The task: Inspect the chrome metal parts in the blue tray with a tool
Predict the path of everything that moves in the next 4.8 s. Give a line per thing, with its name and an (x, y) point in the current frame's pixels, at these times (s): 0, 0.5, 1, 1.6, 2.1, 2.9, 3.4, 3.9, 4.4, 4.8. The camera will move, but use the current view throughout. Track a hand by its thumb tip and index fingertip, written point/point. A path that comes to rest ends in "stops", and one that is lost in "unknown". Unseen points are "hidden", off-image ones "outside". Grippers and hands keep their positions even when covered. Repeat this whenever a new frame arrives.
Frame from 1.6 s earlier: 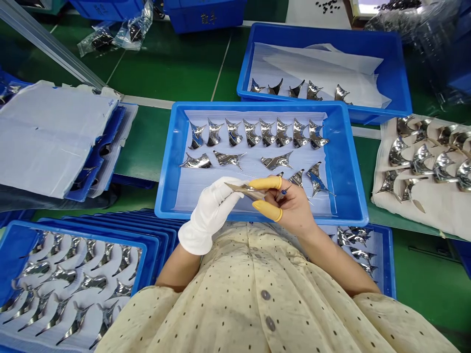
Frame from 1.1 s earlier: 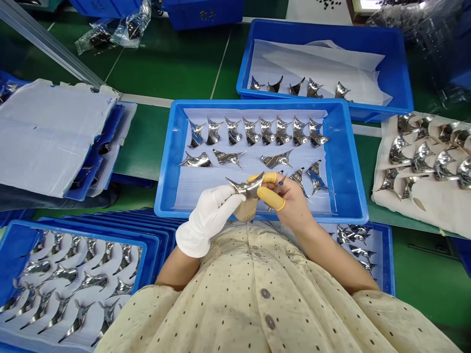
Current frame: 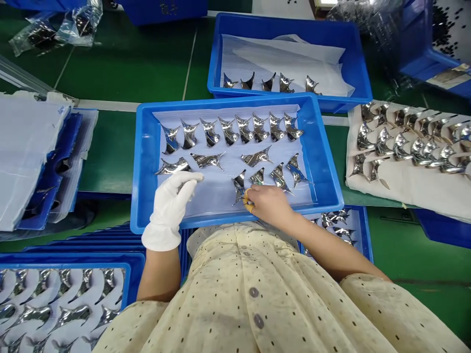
blue tray with rows of chrome parts: (234, 162) (234, 162) (234, 162) (234, 162) (234, 162) (234, 162) (234, 162) (238, 168) (227, 171) (252, 162)
curved chrome metal part: (239, 185) (236, 190) (236, 190) (236, 190) (240, 188) (249, 189) (251, 190) (251, 190) (249, 201) (258, 199)
curved chrome metal part: (257, 178) (257, 178) (257, 178) (257, 178) (257, 178) (268, 186) (271, 187) (272, 186) (271, 199) (279, 196)
curved chrome metal part: (279, 177) (279, 177) (279, 177) (286, 180) (294, 183) (295, 189) (295, 189) (296, 183) (298, 195) (299, 191)
curved chrome metal part: (295, 171) (295, 164) (301, 171) (310, 173) (310, 173) (310, 173) (311, 176) (313, 180) (317, 191) (315, 183)
thin pen-like tool: hidden hidden (347, 182) (334, 192) (337, 194) hidden hidden hidden hidden hidden
right hand: (250, 202)/(249, 203) (280, 175)/(279, 175) (310, 180)/(306, 177) (292, 194)/(292, 189) (297, 197)/(298, 196) (273, 169)/(273, 166) (289, 163)/(286, 157) (323, 174)/(330, 179) (332, 196)/(335, 190) (339, 195)/(349, 202)

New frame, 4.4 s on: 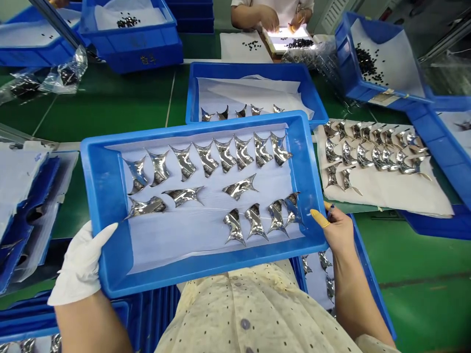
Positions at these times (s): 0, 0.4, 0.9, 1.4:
blue tray with rows of chrome parts: (206, 201) (231, 191) (228, 194) (234, 185)
curved chrome metal part: (276, 217) (276, 213) (256, 216) (273, 216)
curved chrome metal part: (293, 210) (286, 205) (286, 208) (276, 209)
left hand: (124, 221)/(119, 216) (109, 214)/(113, 208) (88, 212)/(115, 207) (113, 226)/(109, 215)
right hand: (311, 211)/(314, 204) (318, 208)/(328, 214) unknown

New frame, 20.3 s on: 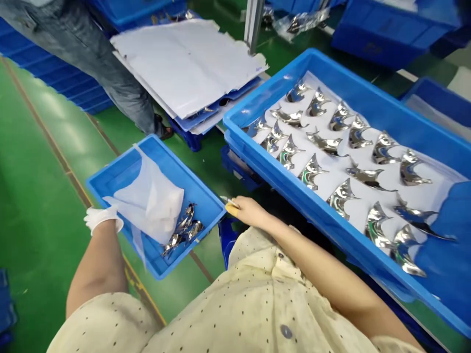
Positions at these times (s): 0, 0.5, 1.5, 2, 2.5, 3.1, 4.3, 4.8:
thin pen-like tool: (230, 201) (221, 195) (217, 191) (270, 112) outside outside hidden (326, 347)
blue tray with loose foam sheet and piled parts: (156, 206) (161, 194) (125, 191) (141, 252) (341, 129) (355, 182) hidden hidden
right hand: (232, 209)/(234, 214) (223, 205)/(223, 200) (216, 206)/(214, 198) (273, 151)/(269, 144) outside outside unknown

